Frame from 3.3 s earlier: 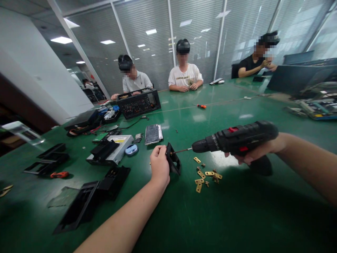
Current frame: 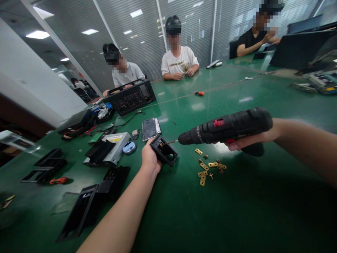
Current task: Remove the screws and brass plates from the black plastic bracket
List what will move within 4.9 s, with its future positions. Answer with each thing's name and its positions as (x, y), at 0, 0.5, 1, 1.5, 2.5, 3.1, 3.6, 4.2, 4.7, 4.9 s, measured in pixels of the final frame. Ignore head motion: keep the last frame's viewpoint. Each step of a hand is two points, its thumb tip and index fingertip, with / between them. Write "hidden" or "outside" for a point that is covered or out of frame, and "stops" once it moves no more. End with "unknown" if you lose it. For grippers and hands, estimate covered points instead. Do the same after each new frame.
black cordless drill: (232, 129) (271, 113) (271, 140) (271, 142) (292, 153) (288, 154) (282, 153) (297, 152) (294, 140) (296, 141)
black plastic bracket: (79, 212) (79, 212) hidden hidden (137, 231) (151, 217) (153, 202) (168, 174) (186, 170) (193, 169)
right hand: (234, 150)/(208, 131) (264, 136)/(238, 134) (268, 163)/(240, 157) (268, 162)/(239, 156) (272, 181)/(245, 163) (275, 181)/(245, 160) (266, 178)/(241, 159) (272, 179)/(250, 162) (280, 167)/(243, 147) (281, 167)/(242, 146)

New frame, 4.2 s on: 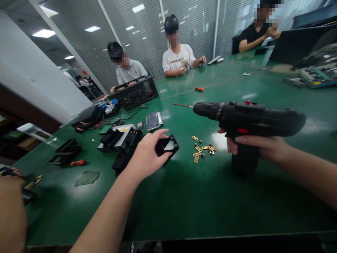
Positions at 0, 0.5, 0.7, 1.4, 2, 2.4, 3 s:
black cordless drill: (247, 122) (250, 116) (251, 116) (252, 118) (252, 116) stops
black plastic bracket: (166, 147) (181, 145) (187, 145) (204, 143) (191, 150) (190, 143) (169, 134)
right hand: (232, 140)/(223, 133) (238, 132)/(221, 125) (238, 132)/(221, 124) (239, 135)/(224, 129) (239, 132)/(226, 127) stops

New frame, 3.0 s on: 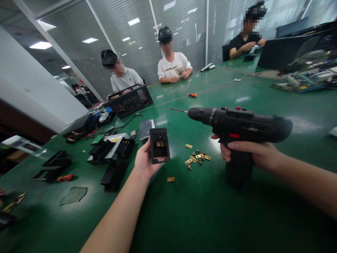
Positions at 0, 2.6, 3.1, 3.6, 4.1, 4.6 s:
black cordless drill: (240, 127) (241, 156) (235, 160) (230, 163) (210, 145) (203, 145)
black plastic bracket: (160, 145) (153, 145) (122, 143) (126, 144) (129, 144) (132, 143)
left hand: (153, 137)/(164, 134) (153, 144)/(145, 136) (125, 143)/(124, 136) unknown
right hand: (226, 145)/(215, 138) (232, 177)/(216, 169) unknown

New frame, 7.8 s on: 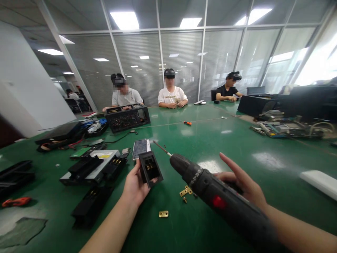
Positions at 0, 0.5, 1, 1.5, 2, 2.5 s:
black cordless drill: (224, 202) (221, 182) (247, 171) (236, 182) (228, 193) (229, 194)
black plastic bracket: (151, 169) (150, 169) (150, 171) (151, 170) (154, 174) (158, 175)
left hand: (142, 161)/(150, 158) (141, 160)/(149, 157) (141, 160)/(150, 159) (141, 159)/(150, 158) (144, 157)/(153, 159) (149, 157)/(155, 161)
right hand: (217, 187)/(220, 154) (222, 201)/(213, 207) (235, 195)/(221, 179) (223, 202)/(213, 191) (223, 220)/(212, 213) (225, 217)/(214, 212)

